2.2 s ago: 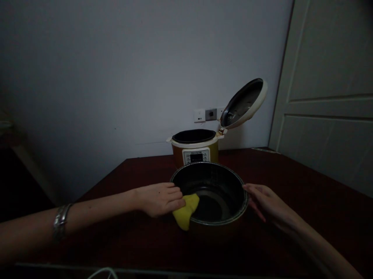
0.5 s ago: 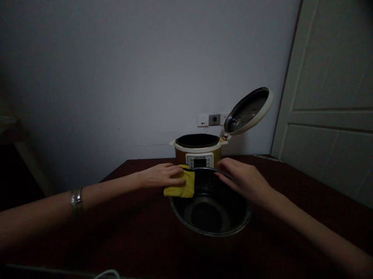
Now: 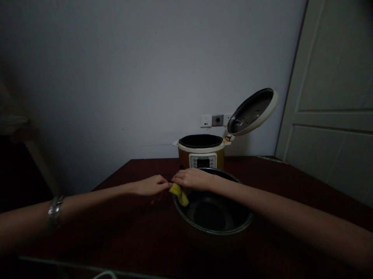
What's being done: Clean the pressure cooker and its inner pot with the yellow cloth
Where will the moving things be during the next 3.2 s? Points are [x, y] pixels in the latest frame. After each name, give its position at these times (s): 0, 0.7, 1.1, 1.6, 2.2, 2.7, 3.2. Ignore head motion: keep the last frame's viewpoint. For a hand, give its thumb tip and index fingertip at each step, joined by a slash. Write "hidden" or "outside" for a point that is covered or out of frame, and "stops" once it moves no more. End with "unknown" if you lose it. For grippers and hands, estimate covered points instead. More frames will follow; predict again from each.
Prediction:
yellow cloth: [180, 193] [212, 176] [239, 192] [202, 218] [180, 185] [215, 233] [300, 214]
left hand: [174, 184]/[165, 194] [177, 193]/[170, 203] [176, 195]/[172, 204] [175, 195]/[172, 204] [184, 250]/[184, 192] [185, 232]/[186, 194] [173, 204]/[179, 197]
right hand: [180, 184]/[174, 183] [218, 172]/[210, 175] [246, 188]/[245, 194] [203, 217]/[203, 220] [183, 180]/[177, 174] [225, 231]/[208, 235] [290, 208]/[274, 201]

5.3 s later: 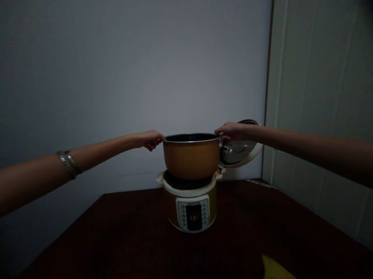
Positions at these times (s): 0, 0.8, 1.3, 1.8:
orange inner pot with dark interior: [191, 156] [189, 165] [188, 170] [189, 175]
left hand: [167, 142]/[158, 141] [170, 154]/[162, 153] [169, 164]/[162, 165] [169, 174]/[163, 176]
right hand: [214, 136]/[217, 137] [208, 149]/[211, 150] [207, 159]/[208, 160] [208, 169]/[211, 171]

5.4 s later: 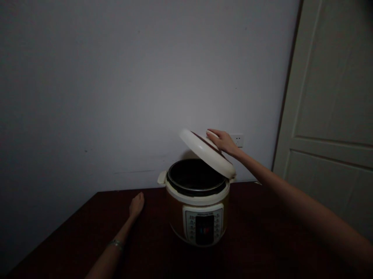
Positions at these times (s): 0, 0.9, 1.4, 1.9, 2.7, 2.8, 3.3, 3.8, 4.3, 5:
left hand: [142, 193]/[144, 199] [142, 193]/[145, 199] [142, 193]/[145, 199] [143, 193]/[145, 198] [134, 178]/[136, 183] [139, 162]/[141, 167] [210, 157]/[206, 156] [208, 157]/[203, 158] [207, 156]/[202, 157] [207, 155]/[201, 156]
right hand: [208, 134]/[206, 131] [188, 157]/[187, 152] [186, 160]/[186, 155] [220, 145]/[219, 133] [231, 210]/[229, 203] stops

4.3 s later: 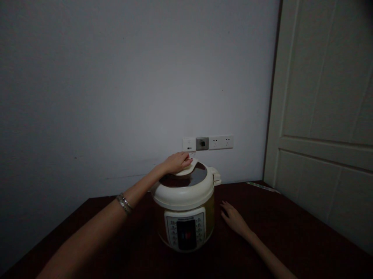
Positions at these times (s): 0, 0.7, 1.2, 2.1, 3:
left hand: [192, 160]/[188, 161] [192, 159]/[187, 160] [193, 159]/[185, 157] [193, 158]/[185, 158] [166, 151]/[165, 151]
right hand: [222, 212]/[220, 205] [222, 212]/[220, 205] [222, 212]/[220, 206] outside/[249, 252] [232, 196]/[227, 193]

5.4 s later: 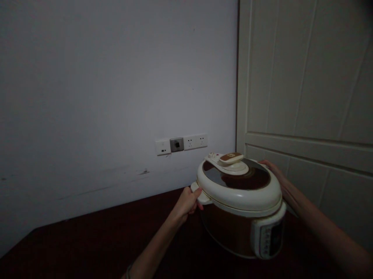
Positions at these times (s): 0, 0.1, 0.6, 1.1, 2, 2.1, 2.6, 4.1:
left hand: [202, 187]/[202, 201] [203, 186]/[202, 202] [202, 186]/[199, 201] outside [167, 261]/[170, 263] [147, 255]/[151, 252] [129, 261]/[123, 243] unknown

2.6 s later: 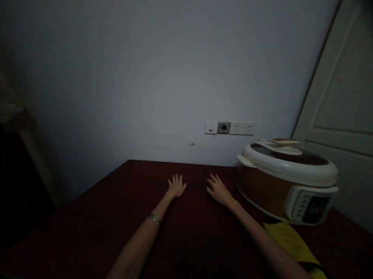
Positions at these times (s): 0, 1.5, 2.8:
right hand: [209, 188]/[208, 180] [214, 190]/[215, 186] [215, 179]/[211, 172]

